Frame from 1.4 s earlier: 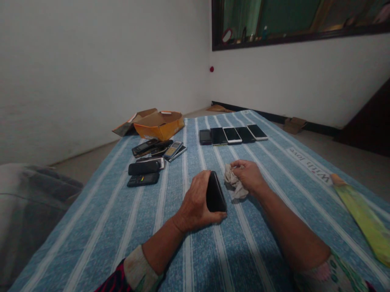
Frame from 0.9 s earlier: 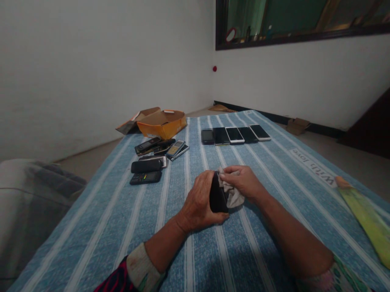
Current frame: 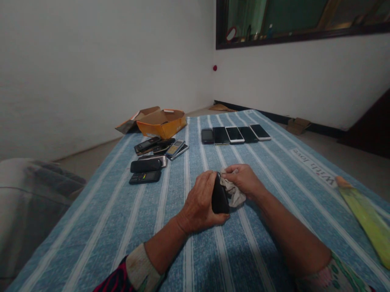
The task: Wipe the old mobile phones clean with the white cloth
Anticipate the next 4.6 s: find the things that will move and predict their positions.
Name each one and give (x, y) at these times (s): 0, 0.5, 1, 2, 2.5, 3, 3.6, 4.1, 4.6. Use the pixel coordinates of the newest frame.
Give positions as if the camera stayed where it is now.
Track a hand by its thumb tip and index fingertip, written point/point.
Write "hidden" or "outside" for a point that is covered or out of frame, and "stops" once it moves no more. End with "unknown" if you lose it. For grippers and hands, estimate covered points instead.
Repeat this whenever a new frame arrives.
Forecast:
crumpled white cloth: (233, 192) (233, 193) (236, 196) (235, 196) (231, 193) (236, 197) (237, 183) (237, 189) (236, 193)
right hand: (221, 176)/(224, 177) (221, 179)/(223, 179) (220, 180)/(223, 180) (220, 179)/(223, 180) (221, 177)/(223, 179) (220, 181)/(222, 181) (228, 169)/(232, 169) (224, 175)/(227, 174) (221, 179)/(225, 178)

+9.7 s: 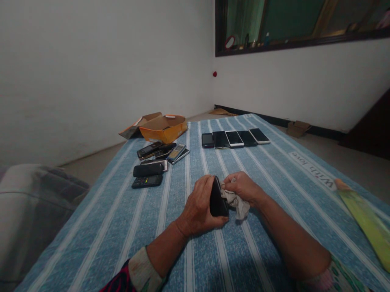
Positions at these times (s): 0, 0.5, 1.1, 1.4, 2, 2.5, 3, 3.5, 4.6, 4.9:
crumpled white cloth: (238, 203) (235, 201) (235, 200) (234, 200) (237, 202) (232, 198) (234, 199) (234, 199) (233, 196) (235, 204)
right hand: (221, 187)/(224, 188) (221, 187)/(224, 187) (221, 186)/(224, 187) (221, 185)/(225, 187) (221, 187)/(224, 188) (220, 179)/(223, 182) (220, 191)/(219, 184) (221, 186)/(221, 184) (222, 182)/(222, 180) (221, 192)/(221, 190)

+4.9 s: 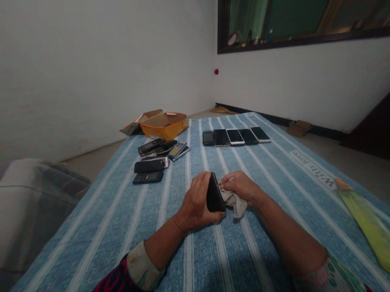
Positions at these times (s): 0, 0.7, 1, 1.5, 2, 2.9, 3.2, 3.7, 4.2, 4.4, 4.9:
crumpled white cloth: (235, 201) (236, 204) (236, 205) (238, 206) (235, 203) (237, 207) (238, 209) (232, 200) (233, 201) stops
left hand: (222, 212)/(216, 174) (222, 210)/(214, 174) (221, 209)/(213, 173) (221, 210)/(213, 174) (222, 212)/(216, 175) (218, 205)/(209, 171) (219, 204)/(209, 170) (223, 210)/(214, 173) stops
right hand: (221, 189)/(221, 187) (222, 192)/(220, 191) (222, 194)/(220, 193) (223, 196)/(221, 194) (222, 192)/(221, 190) (223, 198)/(220, 197) (223, 199)/(221, 198) (220, 188)/(220, 186) (220, 187)/(221, 185) (220, 189)/(222, 186) (222, 191)/(222, 189)

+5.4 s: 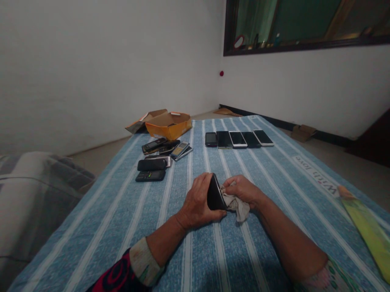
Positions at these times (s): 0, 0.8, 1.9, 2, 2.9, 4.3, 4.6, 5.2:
left hand: (222, 214)/(216, 175) (221, 211)/(214, 175) (223, 215)/(218, 177) (223, 215)/(218, 177) (224, 213)/(217, 175) (224, 213)/(216, 175) (223, 211)/(214, 174) (221, 205)/(209, 171)

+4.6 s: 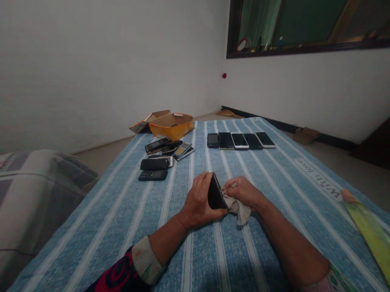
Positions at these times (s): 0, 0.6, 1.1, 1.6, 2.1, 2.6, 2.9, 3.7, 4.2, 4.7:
right hand: (224, 194)/(225, 193) (225, 198)/(225, 198) (225, 198)/(225, 198) (224, 196)/(225, 195) (223, 196)/(224, 195) (224, 192)/(225, 192) (222, 186)/(224, 187) (223, 193)/(224, 193) (223, 193)/(225, 193) (222, 189)/(225, 190)

